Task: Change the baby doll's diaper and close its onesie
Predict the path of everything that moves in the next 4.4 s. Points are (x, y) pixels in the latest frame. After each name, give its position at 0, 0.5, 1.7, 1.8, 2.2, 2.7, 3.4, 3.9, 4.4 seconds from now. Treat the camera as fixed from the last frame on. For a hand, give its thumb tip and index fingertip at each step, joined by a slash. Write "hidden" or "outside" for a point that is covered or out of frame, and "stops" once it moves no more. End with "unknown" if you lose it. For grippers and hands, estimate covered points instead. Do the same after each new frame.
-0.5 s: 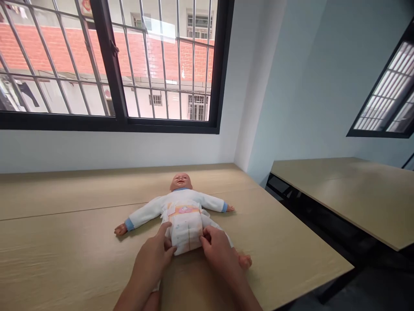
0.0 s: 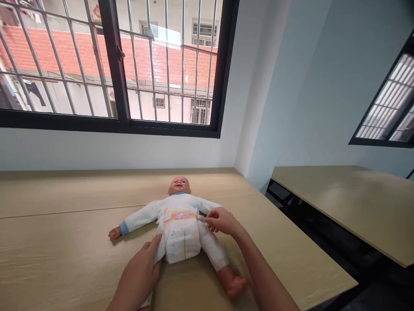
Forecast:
white diaper with orange print: (181, 236) (176, 253) (177, 253) (178, 254) (180, 250) (180, 255) stops
left hand: (154, 260)/(162, 235) (155, 260)/(153, 249) (172, 231)/(164, 218) (170, 233)/(165, 222) (172, 230)/(167, 224) (182, 249)/(188, 248) (180, 245)/(185, 247) (179, 245)/(184, 246) (176, 233)/(179, 225)
right hand: (206, 220)/(208, 223) (200, 224)/(201, 227) (192, 222)/(197, 225) (195, 219)/(199, 227) (199, 213)/(199, 225) (206, 215)/(209, 226) (209, 235)/(203, 229) (200, 241)/(200, 237) (191, 227)/(195, 227)

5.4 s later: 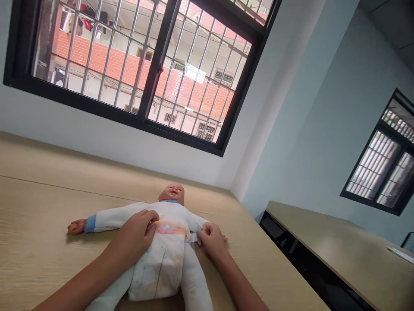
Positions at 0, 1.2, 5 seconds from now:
white diaper with orange print: (162, 257) (158, 256) outside
left hand: (155, 222)/(159, 224) (115, 232)/(120, 233) (36, 228)/(28, 244)
right hand: (201, 235)/(206, 238) (187, 235)/(183, 232) (180, 238)/(182, 235)

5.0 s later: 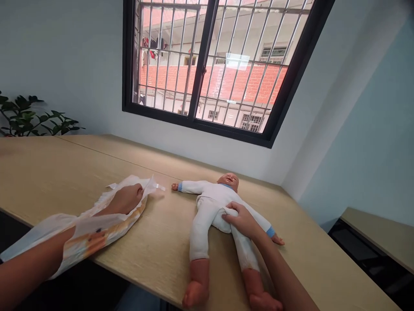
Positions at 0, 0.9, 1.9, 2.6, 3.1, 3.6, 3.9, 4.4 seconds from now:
baby doll in white onesie: (220, 200) (220, 200) (220, 200) (220, 200) (220, 200) (221, 190) (222, 184) (226, 177)
white diaper with orange print: (94, 225) (99, 224) (109, 224) (117, 229) (123, 232) (138, 246) (159, 243) (191, 252)
right hand: (225, 215)/(227, 213) (148, 194)/(150, 195) (140, 200)/(151, 192) unknown

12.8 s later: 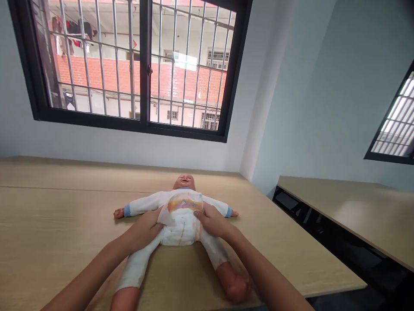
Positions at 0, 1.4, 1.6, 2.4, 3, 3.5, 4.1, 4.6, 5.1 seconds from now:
white diaper with orange print: (182, 221) (176, 234) (175, 233) (173, 231) (166, 234) (169, 234) (171, 230) (170, 233) (167, 234)
left hand: (171, 221)/(177, 222) (193, 214)/(195, 220) (190, 216)/(194, 221) (193, 211)/(196, 206) (196, 223)/(203, 213) (199, 221)/(201, 223) (199, 221)/(201, 222) (200, 221)/(203, 221) (200, 221)/(197, 227)

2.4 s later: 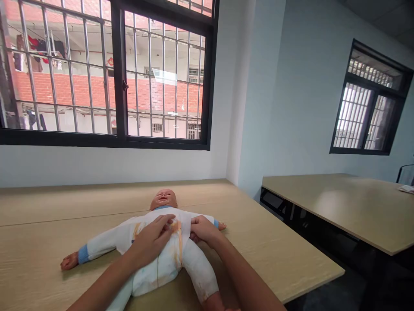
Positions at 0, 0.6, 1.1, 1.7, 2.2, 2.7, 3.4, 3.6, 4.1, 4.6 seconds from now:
white diaper with orange print: (158, 252) (154, 258) (155, 258) (154, 252) (154, 255) (152, 256) (149, 257) (147, 257) stops
left hand: (172, 225)/(178, 219) (178, 238)/(187, 226) (181, 236)/(185, 238) (182, 236)/(185, 236) (182, 236)/(187, 235) (182, 235)/(180, 243) (180, 236)/(183, 239) stops
right hand: (185, 231)/(185, 234) (198, 236)/(191, 236) (188, 241)/(186, 240) (189, 240)/(188, 245) (189, 239)/(186, 235) (191, 239)/(192, 231) (196, 232)/(190, 228) (194, 229)/(186, 225) (185, 230)/(183, 230) (191, 232)/(188, 234)

